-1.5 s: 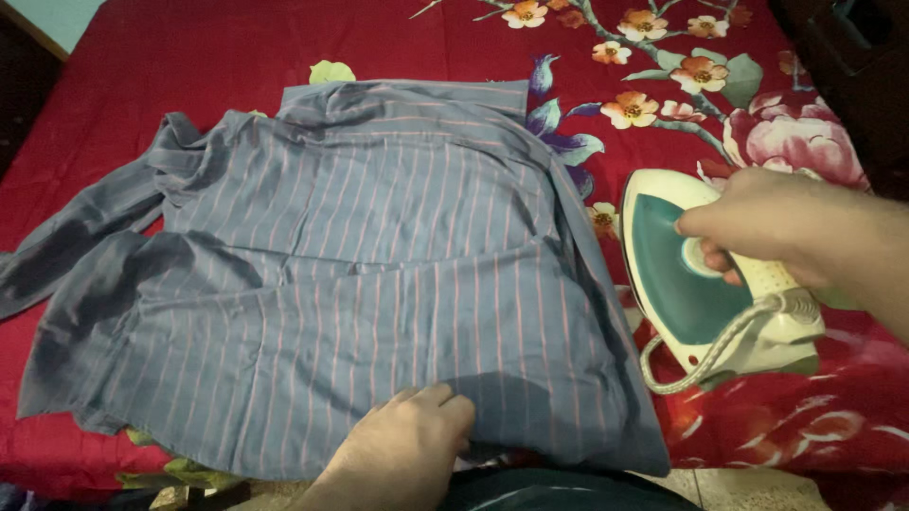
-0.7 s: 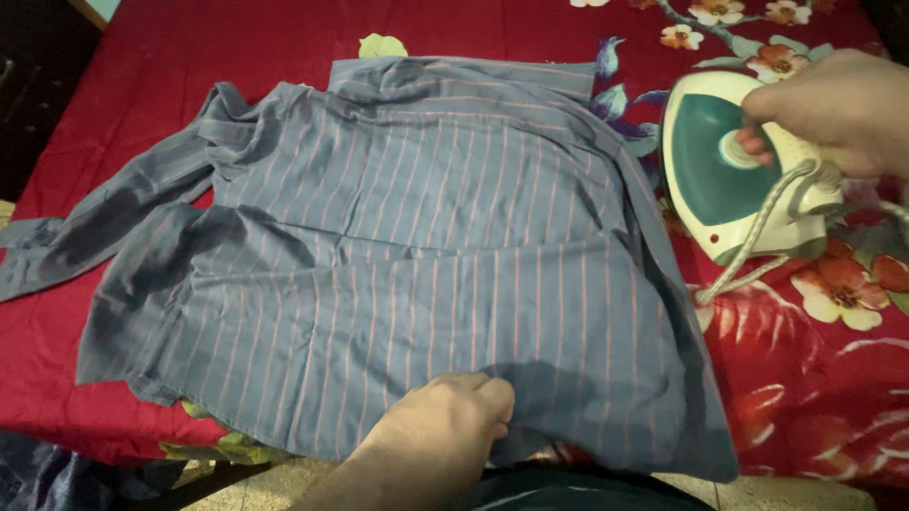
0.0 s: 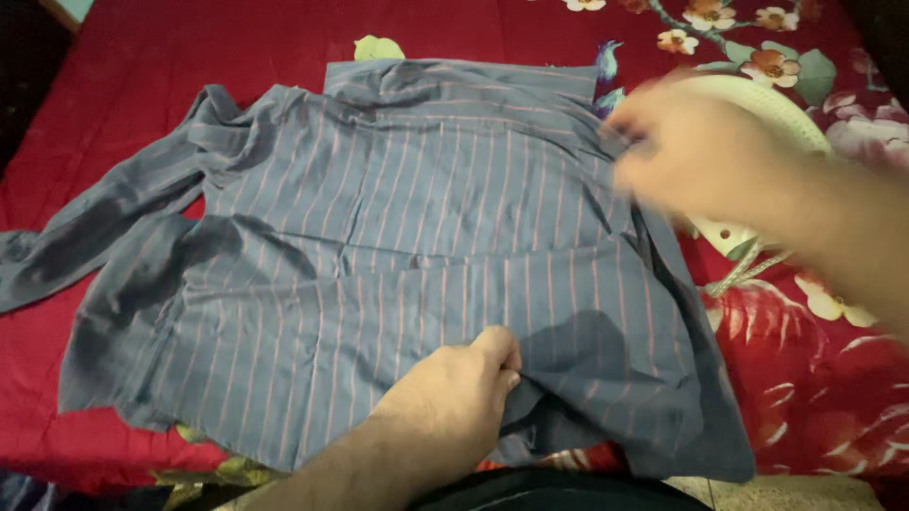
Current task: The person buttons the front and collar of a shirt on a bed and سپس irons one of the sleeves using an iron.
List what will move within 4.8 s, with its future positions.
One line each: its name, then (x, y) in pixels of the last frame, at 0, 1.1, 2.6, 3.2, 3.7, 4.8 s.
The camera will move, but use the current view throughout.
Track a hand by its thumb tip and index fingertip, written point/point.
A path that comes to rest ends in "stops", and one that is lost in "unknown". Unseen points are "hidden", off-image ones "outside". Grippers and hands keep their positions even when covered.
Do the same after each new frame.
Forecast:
blue striped shirt: (405, 267) (397, 254) (312, 231) (356, 297) (340, 241) (408, 311)
left hand: (513, 375)/(506, 371) (302, 398)/(315, 360) (451, 216)/(411, 207) (349, 254)/(385, 229) (395, 287)/(396, 276) (385, 215)/(383, 229)
right hand: (628, 169)/(627, 123) (590, 332)/(583, 327) (390, 343)/(376, 321) (477, 228)/(465, 222) (433, 291)/(445, 284) (439, 256)/(416, 199)

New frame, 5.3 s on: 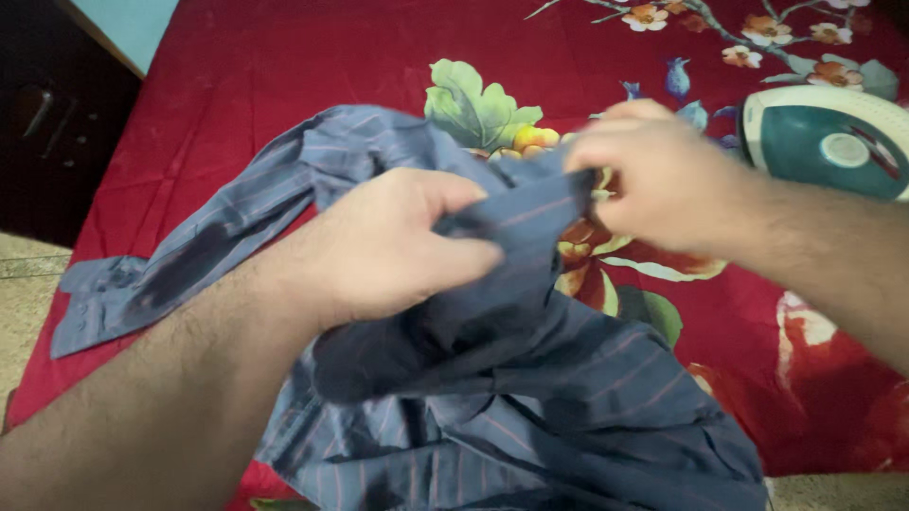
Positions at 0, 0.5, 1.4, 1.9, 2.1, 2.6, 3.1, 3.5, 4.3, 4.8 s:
blue striped shirt: (469, 334) (453, 331) (503, 294) (505, 334) (506, 335) (513, 334) (520, 316) (519, 309) (505, 351) (508, 354)
left hand: (485, 258)/(503, 248) (369, 138)/(355, 119) (404, 119)/(429, 92) (502, 211)/(470, 173) (531, 212)/(514, 164) (543, 236)/(498, 139) (527, 157)/(554, 138) (515, 203)/(497, 144) (439, 250)/(458, 259) (423, 282)/(429, 298)
right hand: (596, 203)/(574, 180) (635, 179)/(643, 159) (684, 100)/(673, 86) (583, 213)/(563, 189) (567, 211)/(539, 180) (575, 203)/(526, 184) (589, 128)/(562, 170) (635, 75)/(603, 96) (675, 302)/(667, 294) (689, 262)/(674, 263)

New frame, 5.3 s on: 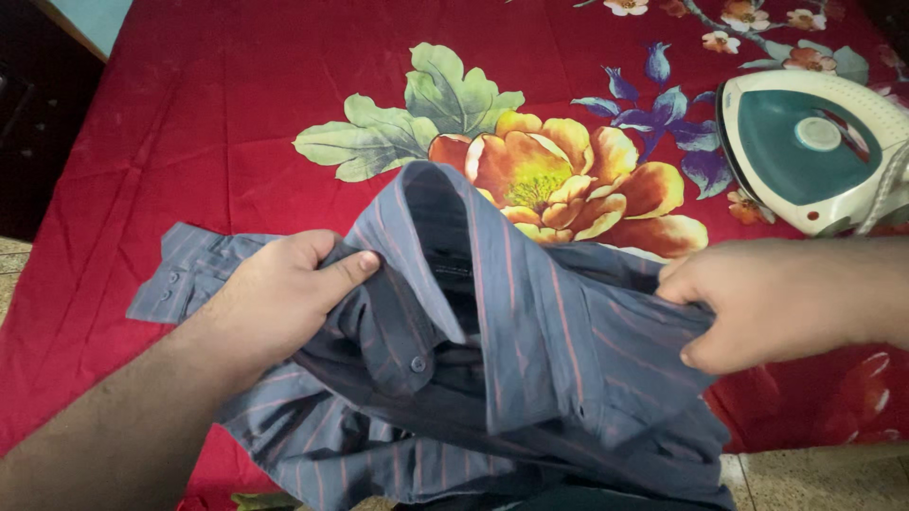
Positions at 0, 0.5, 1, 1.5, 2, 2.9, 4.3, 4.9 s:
blue striped shirt: (483, 362) (495, 360) (508, 337) (516, 327) (561, 285) (558, 316) stops
left hand: (373, 260)/(353, 292) (395, 343)/(403, 335) (338, 281)/(349, 268) (338, 226)/(348, 229) (381, 113)/(373, 113) (366, 234)/(374, 222) (430, 341)/(383, 255) (437, 350)/(389, 257)
right hand: (694, 359)/(690, 347) (604, 269)/(565, 272) (673, 247)/(688, 260) (688, 298)/(635, 260) (768, 338)/(758, 336) (647, 250)/(637, 249) (641, 292)/(639, 256) (642, 297)/(639, 262)

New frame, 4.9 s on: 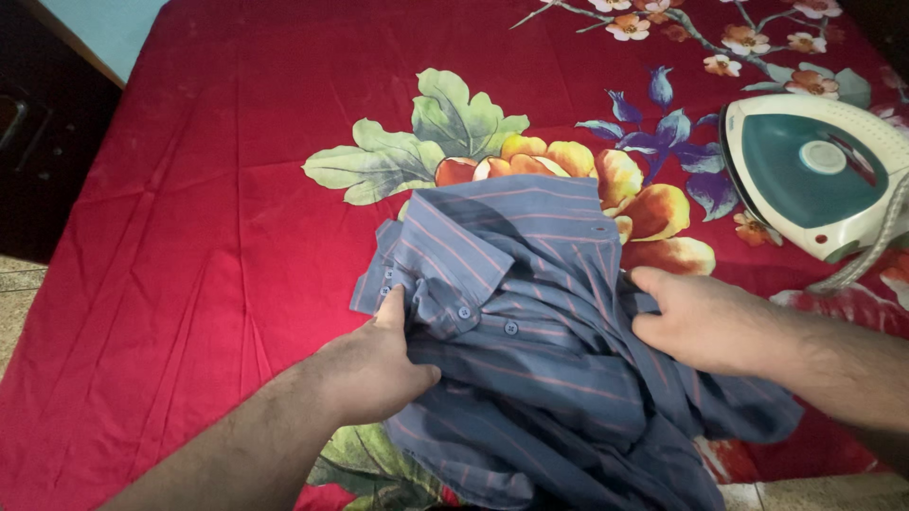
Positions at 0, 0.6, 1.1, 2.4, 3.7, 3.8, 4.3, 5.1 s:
blue striped shirt: (547, 341) (555, 310) (532, 272) (534, 306) (535, 292) (534, 292) (528, 298) (520, 329)
left hand: (429, 376)/(383, 282) (336, 252)/(370, 213) (329, 138)/(335, 101) (356, 251)/(363, 239) (484, 405)/(495, 339) (483, 394)/(493, 356) (428, 289)/(450, 260) (474, 257)/(509, 208)
right hand: (637, 320)/(634, 284) (697, 234)/(696, 200) (688, 176)/(677, 164) (604, 390)/(598, 312) (568, 433)/(538, 339) (564, 423)/(536, 343) (568, 391)/(539, 314) (496, 280)/(496, 277)

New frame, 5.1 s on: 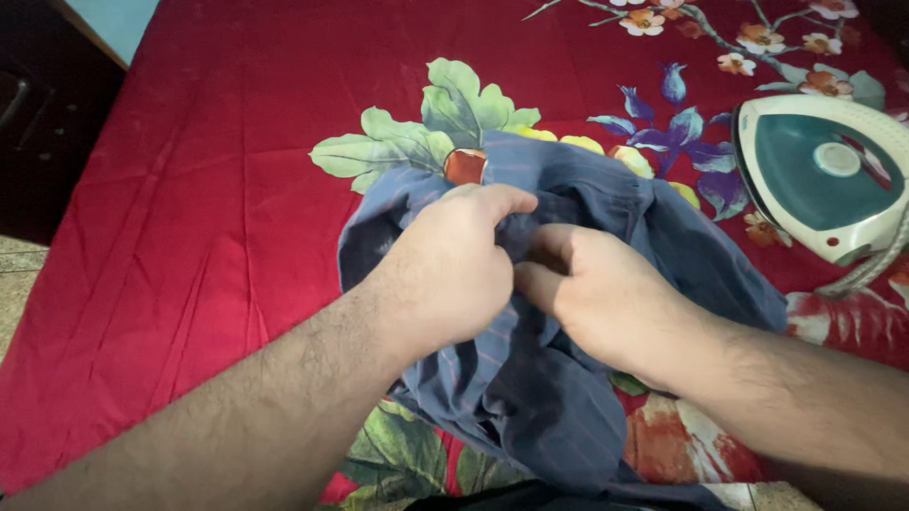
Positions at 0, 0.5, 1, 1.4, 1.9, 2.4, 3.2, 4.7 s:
blue striped shirt: (533, 326) (534, 321) (543, 318) (557, 305) (532, 330) (557, 292) (581, 269) (501, 307)
left hand: (489, 252)/(525, 203) (514, 245)/(523, 168) (523, 247)/(511, 149) (549, 234)/(523, 155) (528, 232)/(510, 214) (601, 329)/(539, 287) (587, 292)/(535, 253) (431, 300)/(421, 274)
right hand: (509, 276)/(507, 273) (529, 255)/(517, 261) (535, 245)/(499, 224) (559, 221)/(530, 240) (514, 296)/(483, 260) (574, 250)/(546, 264) (571, 248)/(547, 263) (667, 306)/(669, 260)

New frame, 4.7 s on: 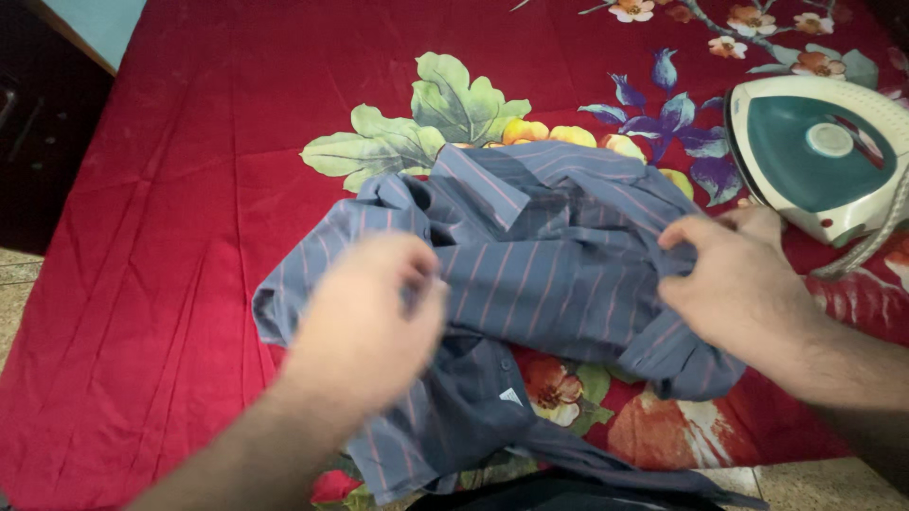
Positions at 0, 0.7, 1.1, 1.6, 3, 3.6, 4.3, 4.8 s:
blue striped shirt: (504, 298) (500, 291) (511, 287) (519, 286) (496, 308) (503, 304) (502, 306) (509, 308)
left hand: (435, 292)/(424, 267) (465, 367)/(460, 335) (472, 359)/(457, 353) (488, 266)/(445, 252) (484, 233)/(484, 229) (454, 278)/(421, 245) (378, 212)/(394, 224) (306, 195)/(305, 193)
right hand: (670, 292)/(672, 246) (572, 328)/(579, 318) (593, 263)/(573, 221) (585, 226)/(617, 196) (535, 244)/(513, 232) (590, 213)/(597, 201) (622, 207)/(618, 227) (694, 186)/(729, 166)

